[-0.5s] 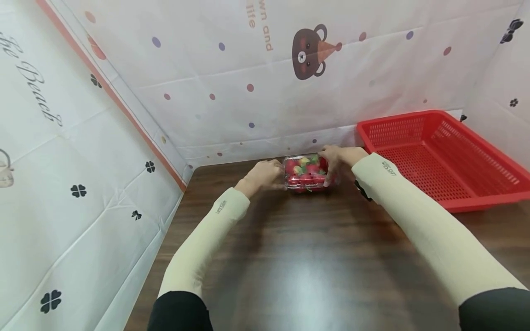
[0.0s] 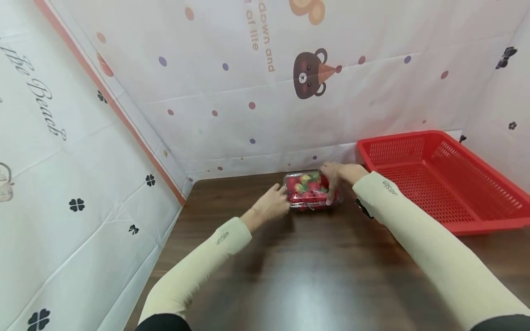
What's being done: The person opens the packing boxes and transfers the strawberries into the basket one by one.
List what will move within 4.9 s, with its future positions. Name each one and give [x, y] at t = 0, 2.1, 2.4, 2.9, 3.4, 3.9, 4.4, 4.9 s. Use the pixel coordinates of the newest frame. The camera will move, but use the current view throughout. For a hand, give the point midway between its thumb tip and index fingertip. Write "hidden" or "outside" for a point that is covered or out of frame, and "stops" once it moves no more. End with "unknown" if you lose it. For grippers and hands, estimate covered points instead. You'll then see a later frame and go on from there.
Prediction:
left hand: [285, 209] [292, 198] [292, 198] [292, 199] [289, 197] [284, 176] [287, 178] [287, 179]
right hand: [325, 186] [336, 196] [338, 203] [337, 189] [337, 150] [322, 165] [312, 191] [310, 190]

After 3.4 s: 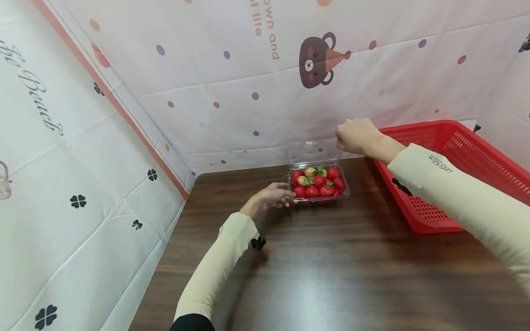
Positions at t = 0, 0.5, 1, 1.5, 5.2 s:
left hand: [294, 191] [289, 169] [292, 172] stops
right hand: [345, 142] [329, 158] [318, 185] [316, 183] unknown

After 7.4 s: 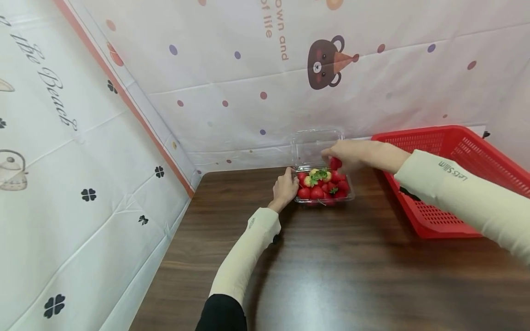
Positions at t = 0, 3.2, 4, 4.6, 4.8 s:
red strawberry: [335, 164] hidden [439, 188] stops

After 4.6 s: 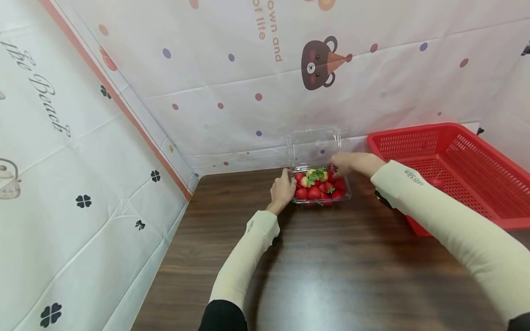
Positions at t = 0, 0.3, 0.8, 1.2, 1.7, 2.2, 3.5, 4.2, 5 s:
red strawberry: [334, 175] [332, 173] [330, 176] [330, 171] [336, 136] [365, 111] hidden hidden [411, 179]
right hand: [334, 174] [333, 177] [331, 182] [329, 179] [335, 144] [364, 118] unknown

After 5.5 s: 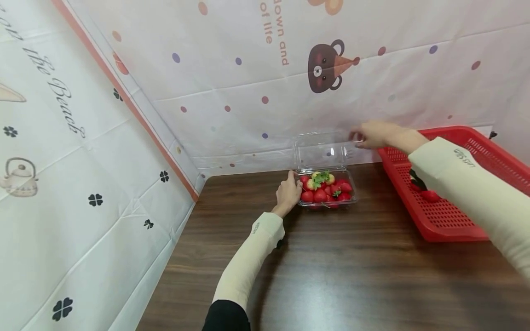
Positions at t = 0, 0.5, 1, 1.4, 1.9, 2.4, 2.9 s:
pale yellow-red strawberry: [316, 176] [316, 176] [320, 177] [319, 178] [322, 177] [328, 172] [337, 137]
right hand: [358, 145] [320, 179] [322, 183] [321, 182] [323, 182] [331, 176] [339, 142]

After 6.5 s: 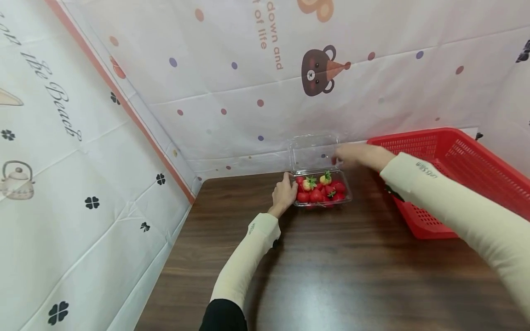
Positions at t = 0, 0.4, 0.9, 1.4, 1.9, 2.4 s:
red strawberry: [340, 187] [338, 186] [336, 186] [338, 171] [340, 154] [364, 124]
right hand: [341, 167] [335, 190] [340, 192] unknown

